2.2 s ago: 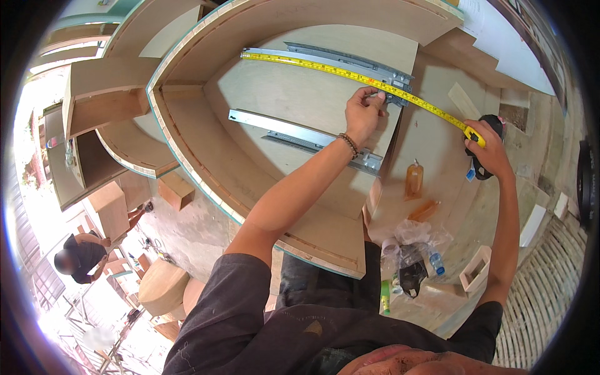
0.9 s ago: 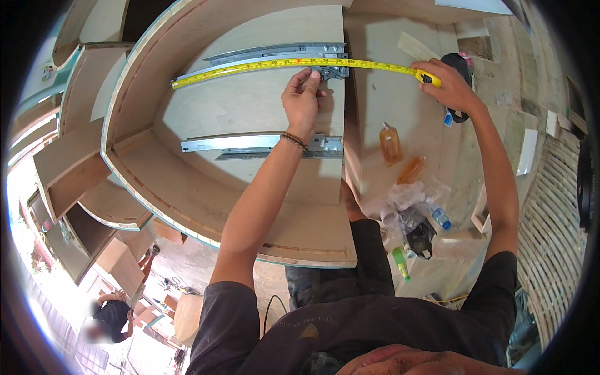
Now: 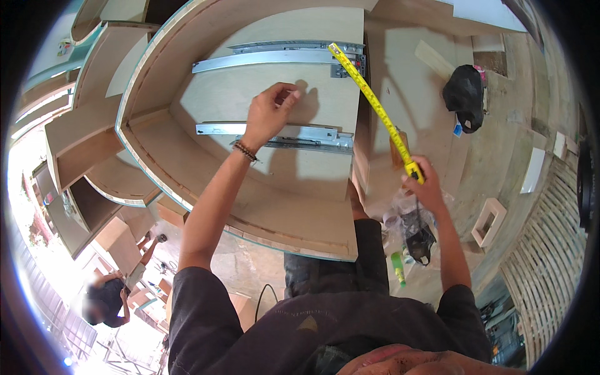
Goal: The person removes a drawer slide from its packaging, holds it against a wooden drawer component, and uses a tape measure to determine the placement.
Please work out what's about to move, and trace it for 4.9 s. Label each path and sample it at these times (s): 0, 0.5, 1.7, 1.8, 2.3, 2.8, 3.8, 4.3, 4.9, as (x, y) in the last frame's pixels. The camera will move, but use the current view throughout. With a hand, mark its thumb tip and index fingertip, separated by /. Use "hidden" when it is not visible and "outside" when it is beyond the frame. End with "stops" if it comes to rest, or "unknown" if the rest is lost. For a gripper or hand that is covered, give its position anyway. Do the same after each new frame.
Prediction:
yellow tape measure: (413, 172) (367, 190) (393, 184) (407, 179) (355, 181) (353, 194) (327, 176) (325, 163) (326, 186)
left hand: (300, 96)/(295, 91) (323, 89)/(320, 87) (230, 108)/(235, 110) (213, 109)/(217, 111) (256, 90)/(257, 94) (285, 147)/(290, 118) (297, 136)/(294, 114) (328, 88)/(328, 92) (331, 86)/(325, 88)
right hand: (405, 180)/(409, 161) (358, 190)/(364, 179) (387, 193)/(390, 169) (400, 189)/(401, 164) (344, 189)/(353, 170) (343, 189)/(353, 180) (324, 157)/(331, 154) (323, 141)/(330, 141) (320, 168)/(332, 164)

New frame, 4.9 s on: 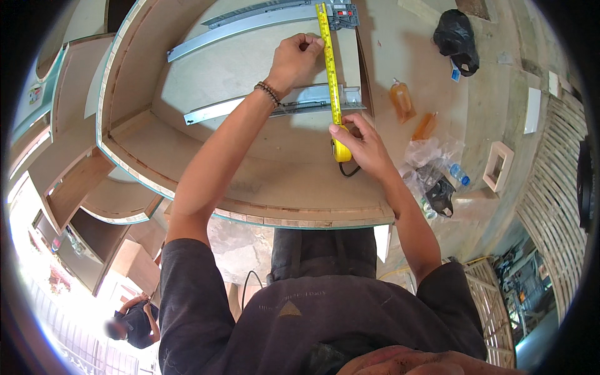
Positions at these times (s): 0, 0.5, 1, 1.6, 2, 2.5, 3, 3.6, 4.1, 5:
left hand: (324, 42)/(318, 46) (302, 119)/(297, 85) (297, 116)/(298, 86) (299, 109)/(299, 79) (266, 35)/(259, 15) (262, 29)/(260, 18) (263, 36)/(262, 25) (301, 80)/(290, 53) (297, 115)/(297, 93) (296, 119)/(299, 96)
right hand: (332, 129)/(341, 125) (333, 129)/(342, 126) (335, 125)/(342, 125) (339, 125)/(344, 127) (339, 125)/(343, 125) (339, 127)/(344, 129) (340, 133)/(345, 134) stops

